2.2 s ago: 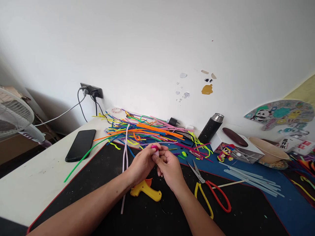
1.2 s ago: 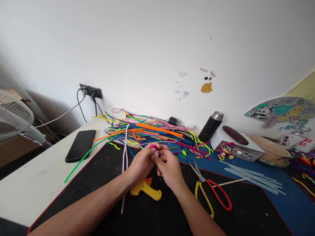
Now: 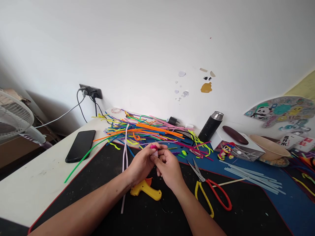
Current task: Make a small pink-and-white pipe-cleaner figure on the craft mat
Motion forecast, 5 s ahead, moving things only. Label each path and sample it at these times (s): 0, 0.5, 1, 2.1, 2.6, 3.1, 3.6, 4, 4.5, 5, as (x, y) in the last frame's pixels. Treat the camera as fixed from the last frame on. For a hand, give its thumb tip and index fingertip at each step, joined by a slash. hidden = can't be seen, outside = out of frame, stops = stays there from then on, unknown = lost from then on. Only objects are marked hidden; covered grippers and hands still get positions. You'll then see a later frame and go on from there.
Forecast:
left hand: (158, 151)/(159, 148) (158, 152)/(159, 147) (156, 147)/(162, 140) (157, 144)/(161, 143) (153, 141)/(159, 140) (154, 140)/(158, 140) (155, 142)/(160, 142) (154, 140)/(158, 137) (158, 145)/(162, 140) (155, 142)/(162, 142)
right hand: (150, 153)/(154, 157) (151, 153)/(155, 157) (157, 149)/(158, 157) (161, 149)/(163, 161) (160, 148)/(163, 160) (157, 150)/(156, 149) (156, 154)/(159, 161) (156, 154)/(160, 147) (152, 160)/(156, 143) (156, 157)/(157, 143)

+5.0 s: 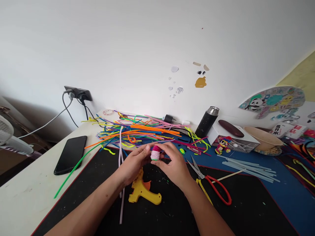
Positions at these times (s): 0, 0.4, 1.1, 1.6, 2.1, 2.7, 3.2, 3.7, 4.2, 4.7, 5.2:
pink-and-white pipe-cleaner figure: (156, 154) (155, 154) (156, 153) (156, 151) (155, 150) (155, 150) (153, 147) (154, 149) (156, 152) stops
left hand: (151, 145)/(158, 144) (152, 147)/(158, 143) (157, 160)/(159, 145) (157, 157)/(159, 142) (157, 157)/(159, 143) (158, 159)/(158, 141) (156, 155)/(156, 139) (158, 158)/(157, 143) stops
right hand: (153, 160)/(153, 146) (153, 160)/(152, 146) (156, 159)/(154, 146) (156, 156)/(155, 143) (156, 156)/(156, 139) (157, 155)/(155, 140) (158, 155)/(154, 142) (160, 155)/(155, 142) (159, 151)/(156, 159) (159, 154)/(157, 157) (161, 152)/(159, 161)

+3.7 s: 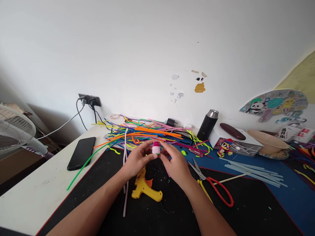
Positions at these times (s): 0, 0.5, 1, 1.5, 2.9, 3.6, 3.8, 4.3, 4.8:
right hand: (161, 154)/(157, 142) (160, 149)/(158, 157) (160, 151)/(159, 156) (162, 150)/(160, 159) (161, 149)/(160, 159) (161, 150)/(160, 158) (162, 150)/(161, 157) (161, 150)/(159, 158) (163, 149)/(161, 160)

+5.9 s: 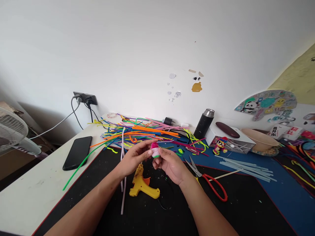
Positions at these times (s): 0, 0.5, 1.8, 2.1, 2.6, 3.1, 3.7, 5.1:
pink-and-white pipe-cleaner figure: (155, 151) (153, 149) (151, 148) (152, 149) (151, 149) (150, 147) (151, 148) (153, 148)
left hand: (153, 151)/(158, 142) (154, 152)/(149, 147) (155, 151)/(154, 146) (157, 154)/(156, 148) (155, 151)/(154, 147) (153, 148)/(152, 144) (155, 152)/(154, 146) (154, 148)/(156, 143)

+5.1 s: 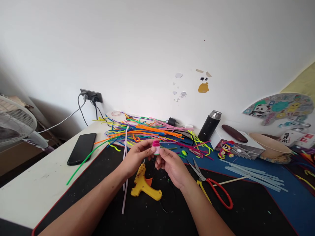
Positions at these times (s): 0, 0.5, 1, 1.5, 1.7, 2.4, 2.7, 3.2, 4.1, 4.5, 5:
pink-and-white pipe-cleaner figure: (156, 148) (156, 148) (154, 147) (155, 148) (152, 146) (154, 149) (156, 148) (156, 149) (159, 153) stops
left hand: (158, 148)/(159, 143) (159, 150)/(160, 146) (160, 150)/(157, 146) (161, 151)/(156, 146) (158, 149)/(151, 145) (160, 152)/(158, 144) (159, 150)/(161, 150) (159, 150)/(159, 152) (162, 153)/(162, 154) (163, 153)/(157, 151) (164, 163)/(165, 147)
right hand: (160, 149)/(158, 158) (160, 149)/(157, 157) (158, 148)/(157, 149) (166, 143)/(166, 153) (169, 142)/(167, 152) (158, 149)/(156, 158) (160, 148)/(156, 158) (164, 146)/(164, 148) (163, 147)/(162, 150) (162, 146)/(161, 153) (164, 146)/(163, 155)

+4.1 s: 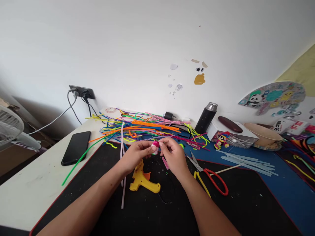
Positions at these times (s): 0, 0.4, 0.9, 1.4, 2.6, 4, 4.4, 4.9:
left hand: (159, 148)/(159, 149) (160, 148)/(154, 146) (162, 157)/(162, 141) (157, 149)/(157, 135) (157, 152)/(158, 139) (156, 151)/(157, 137) stops
right hand: (160, 141)/(159, 145) (159, 141)/(158, 148) (160, 141)/(160, 149) (160, 140)/(159, 150) (158, 142)/(161, 151) (157, 143)/(157, 152) stops

